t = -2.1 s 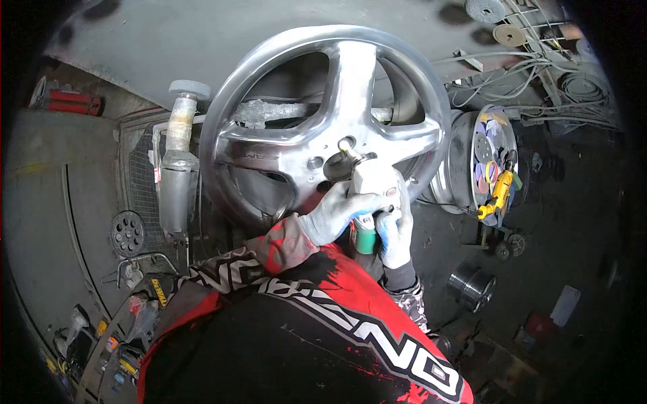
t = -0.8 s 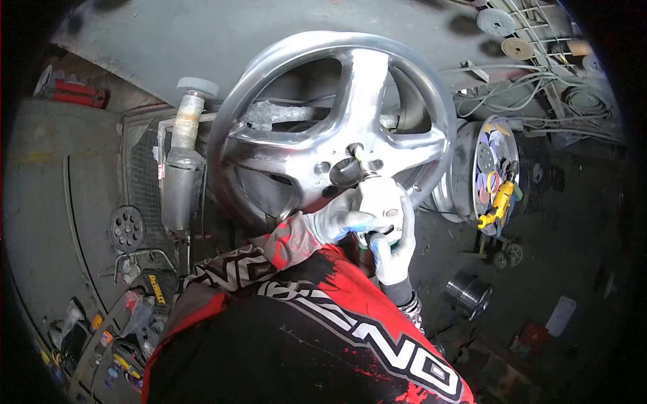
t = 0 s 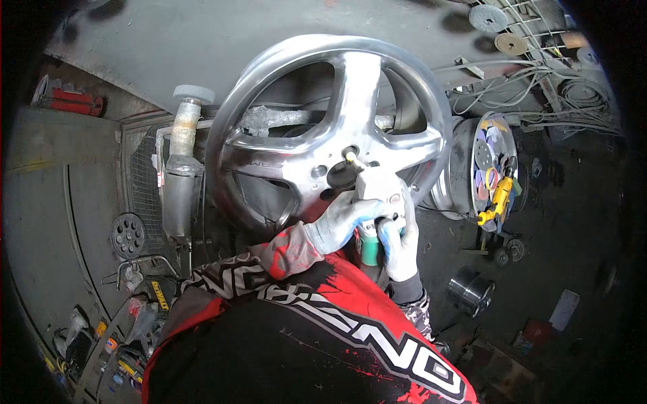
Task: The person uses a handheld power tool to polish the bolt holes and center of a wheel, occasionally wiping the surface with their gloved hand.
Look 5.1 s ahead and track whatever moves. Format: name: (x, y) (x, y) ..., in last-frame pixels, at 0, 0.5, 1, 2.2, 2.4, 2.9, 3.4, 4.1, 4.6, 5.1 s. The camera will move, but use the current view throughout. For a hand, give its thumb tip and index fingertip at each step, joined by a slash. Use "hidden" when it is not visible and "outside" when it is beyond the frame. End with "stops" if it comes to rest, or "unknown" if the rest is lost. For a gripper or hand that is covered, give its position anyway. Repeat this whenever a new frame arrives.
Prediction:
left hand: (376, 201)/(391, 196) (380, 203)/(396, 190) (384, 203)/(397, 193) (370, 209)/(383, 190) (364, 209)/(379, 186) (367, 211)/(383, 193) (365, 198)/(379, 186) (365, 203)/(380, 186) (363, 206)/(378, 183) (358, 206)/(378, 190)
right hand: (379, 220)/(397, 180) (386, 216)/(395, 180) (387, 214)/(395, 181) (375, 228)/(391, 186) (368, 228)/(386, 186) (368, 227)/(388, 184) (372, 215)/(388, 178) (374, 220)/(391, 178) stops

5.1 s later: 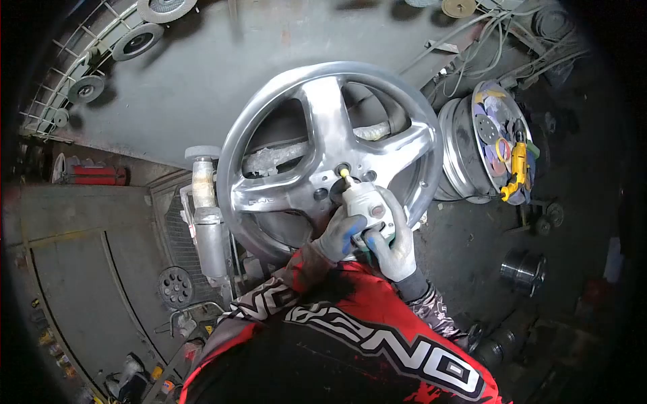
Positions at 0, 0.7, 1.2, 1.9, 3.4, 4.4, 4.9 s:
left hand: (357, 217)/(375, 198) (368, 209)/(380, 197) (366, 213)/(379, 195) (366, 215)/(384, 201) (378, 210)/(392, 200) (372, 214)/(385, 201) (370, 223)/(382, 208)
right hand: (371, 230)/(384, 187) (380, 221)/(385, 186) (375, 227)/(382, 187) (375, 231)/(387, 187) (392, 217)/(390, 186) (384, 227)/(388, 188) (376, 235)/(383, 190)

